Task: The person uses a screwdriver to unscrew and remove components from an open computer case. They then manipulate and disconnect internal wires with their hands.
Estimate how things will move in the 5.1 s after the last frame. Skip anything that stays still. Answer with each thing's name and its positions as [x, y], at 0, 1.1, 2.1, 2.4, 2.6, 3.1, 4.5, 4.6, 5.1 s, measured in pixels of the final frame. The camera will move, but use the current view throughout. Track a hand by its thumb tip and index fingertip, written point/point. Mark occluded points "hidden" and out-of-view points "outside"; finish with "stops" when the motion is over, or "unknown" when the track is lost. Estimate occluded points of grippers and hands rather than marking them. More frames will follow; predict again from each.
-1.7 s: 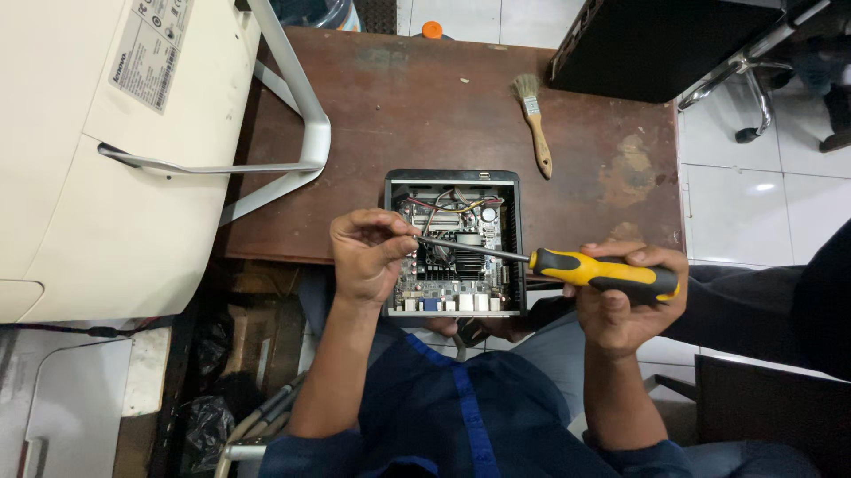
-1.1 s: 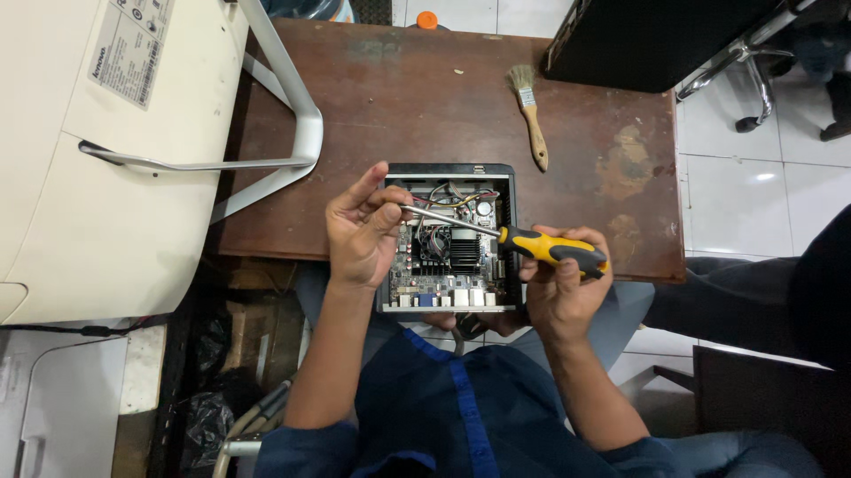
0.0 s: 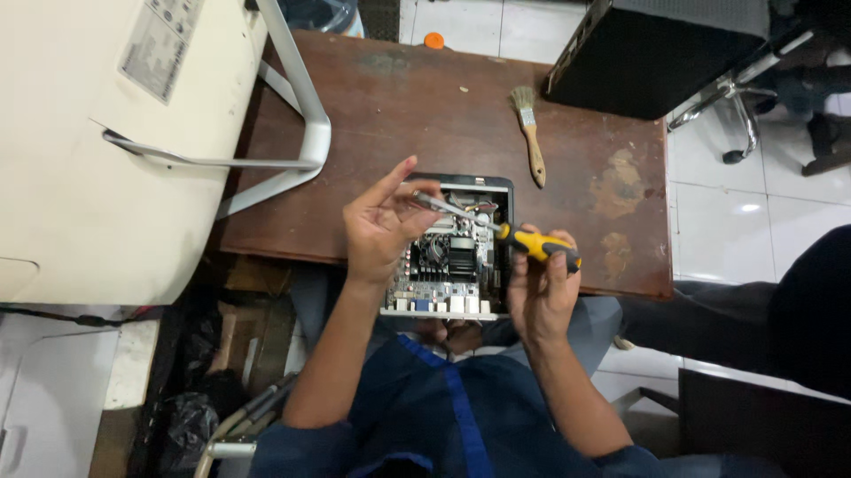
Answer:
yellow and black screwdriver: [519, 238] [500, 199] [446, 168] [430, 163] [418, 161] [407, 158] [466, 127] [464, 149] [450, 173]
left hand: [439, 218]/[409, 157] [445, 279]/[442, 227] [449, 283]/[445, 233] [448, 280]/[445, 233] [446, 278]/[447, 234] [447, 277]/[447, 235] [447, 283]/[446, 235] stops
right hand: [562, 254]/[552, 237] [532, 202]/[540, 189] [467, 168]/[478, 154] [450, 162]/[460, 148] [438, 163]/[447, 148] [426, 163]/[437, 144] [491, 145]/[533, 137] [484, 159]/[510, 151] [418, 205]/[416, 199]

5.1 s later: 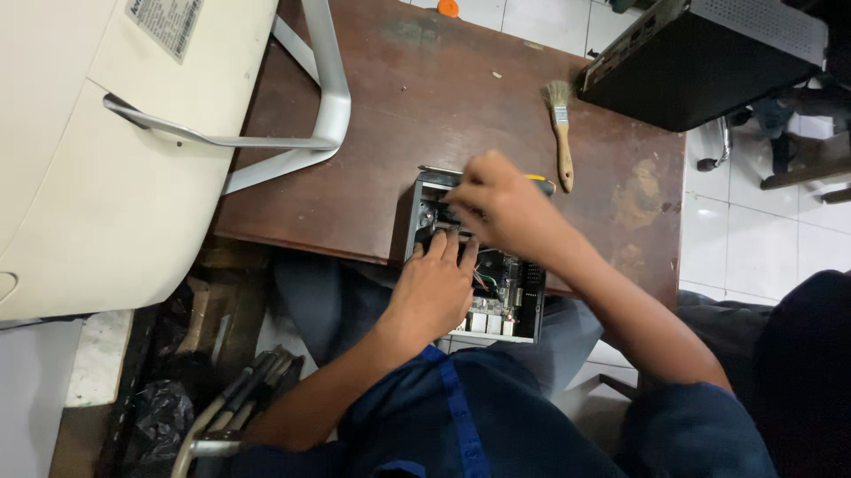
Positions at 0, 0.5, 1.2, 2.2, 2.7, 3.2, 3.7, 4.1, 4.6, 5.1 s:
yellow and black screwdriver: [535, 179] [535, 179] [535, 179] [511, 172] [513, 213] [465, 220] [479, 212] [556, 203] [650, 218] [674, 231]
left hand: [470, 289]/[471, 241] [469, 289]/[472, 254] [460, 274]/[459, 275] [483, 346]/[477, 244] [482, 346]/[477, 244] [481, 347]/[476, 248] [481, 346]/[477, 247] [504, 349]/[505, 275] [480, 216]/[475, 186] [476, 217]/[475, 182]
right hand: [455, 208]/[454, 202] [426, 226]/[430, 221] [427, 222]/[431, 212] [547, 189]/[545, 162] [527, 219]/[527, 179] [468, 228]/[466, 195] [484, 221]/[481, 186] [573, 208]/[568, 164] [666, 225]/[658, 178] [683, 239]/[680, 189]

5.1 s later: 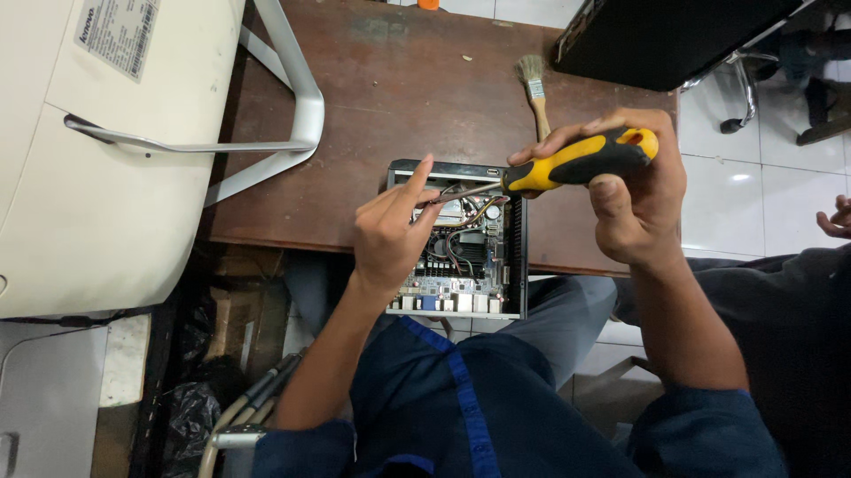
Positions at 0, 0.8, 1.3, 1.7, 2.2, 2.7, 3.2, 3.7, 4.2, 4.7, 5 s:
yellow and black screwdriver: [552, 170] [543, 187] [551, 188] [549, 190] [543, 187] [545, 186] [545, 185] [539, 183] [503, 168] [462, 157] [457, 156]
left hand: [442, 197]/[428, 161] [445, 211]/[435, 153] [446, 214]/[440, 155] [450, 213]/[446, 157] [450, 209]/[462, 157] [443, 203]/[459, 160] [441, 203]/[459, 156] [438, 210]/[447, 154] [476, 338]/[480, 233] [467, 323]/[478, 236] [467, 324]/[476, 237]
right hand: [598, 185]/[593, 136] [577, 206]/[569, 159] [585, 211]/[574, 161] [568, 208]/[569, 160] [514, 196]/[537, 168] [520, 193]/[543, 167] [521, 193]/[544, 166] [515, 192]/[537, 165] [483, 172]/[500, 148] [441, 162]/[454, 141] [436, 164]/[446, 143]

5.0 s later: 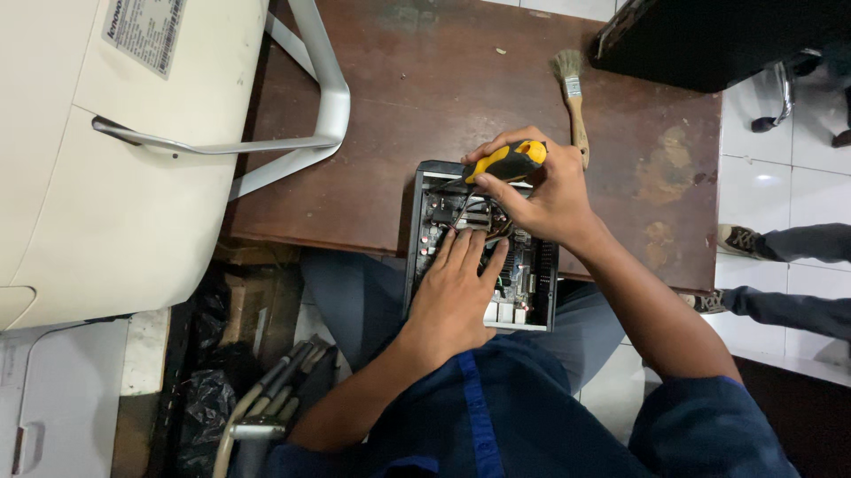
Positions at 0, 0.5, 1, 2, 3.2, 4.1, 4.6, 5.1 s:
yellow and black screwdriver: [496, 165] [485, 168] [439, 150] [449, 152] [441, 149] [435, 153] [452, 141] [439, 153]
left hand: [490, 333]/[505, 245] [490, 333]/[505, 245] [490, 331]/[504, 247] [457, 173]/[440, 161] [443, 182]/[442, 125] [435, 184]/[436, 126] [480, 149]/[466, 102] [471, 158]/[462, 113]
right hand: [473, 173]/[486, 152] [463, 176]/[484, 129] [434, 145]/[438, 128] [458, 133]/[461, 108] [436, 152]/[461, 124] [415, 147]/[472, 132] [442, 121]/[444, 80] [428, 183]/[414, 145]

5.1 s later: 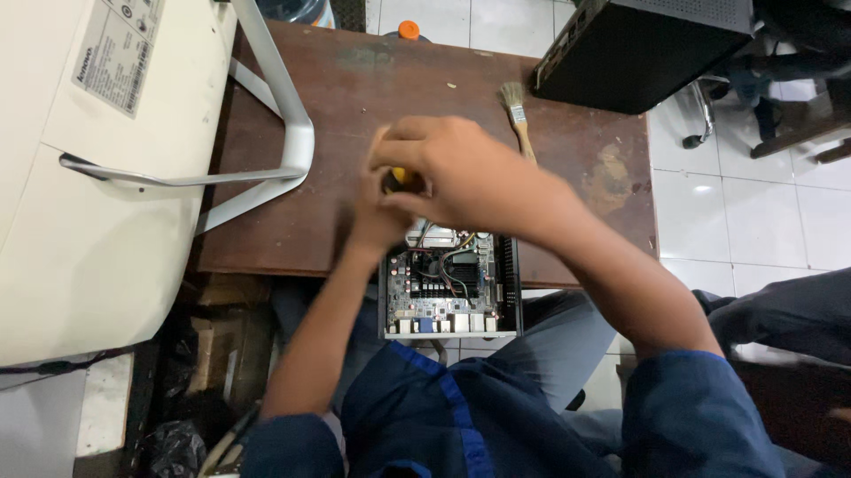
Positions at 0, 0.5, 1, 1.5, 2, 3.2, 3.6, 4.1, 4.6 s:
yellow and black screwdriver: [399, 177] [398, 179] [375, 156] [436, 189] [396, 171] [384, 143] [385, 173] [382, 168] [398, 184]
left hand: [430, 181]/[418, 141] [437, 194]/[430, 162] [410, 132]/[395, 161] [469, 163]/[456, 197] [423, 153]/[419, 171] [414, 123]/[408, 151] [418, 173]/[407, 171] [400, 157]/[396, 147] [436, 174]/[421, 192]
right hand: [389, 203]/[374, 169] [404, 183]/[396, 175] [434, 167]/[436, 143] [448, 194]/[459, 202] [439, 193]/[445, 197] [440, 194]/[448, 201] [441, 193]/[448, 198] [441, 200]/[449, 203] [439, 195]/[454, 202]

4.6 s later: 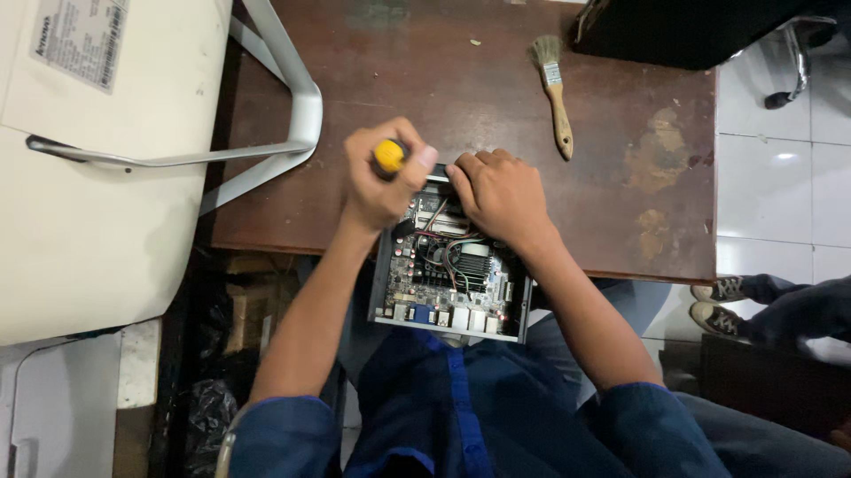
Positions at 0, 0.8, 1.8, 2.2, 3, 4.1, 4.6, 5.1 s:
yellow and black screwdriver: [390, 161] [449, 121] [546, 181] [523, 134] [632, 233] [617, 333] [579, 260] [618, 217]
small open computer case: [455, 255] [468, 263] [461, 242] [445, 211] [433, 190] stops
left hand: [433, 149]/[417, 169] [425, 85]/[446, 93] [373, 85]/[378, 79] [383, 101]/[402, 89] [416, 199]/[415, 190] [456, 237]/[460, 231] [467, 201]/[467, 190] [454, 138]/[459, 101]
right hand: [449, 170]/[468, 178] [453, 153]/[454, 90] [520, 215]/[543, 193] [509, 178]/[523, 159] [598, 237]/[627, 207] [599, 357]/[601, 312] [600, 276]/[581, 240] [640, 228]/[619, 199]

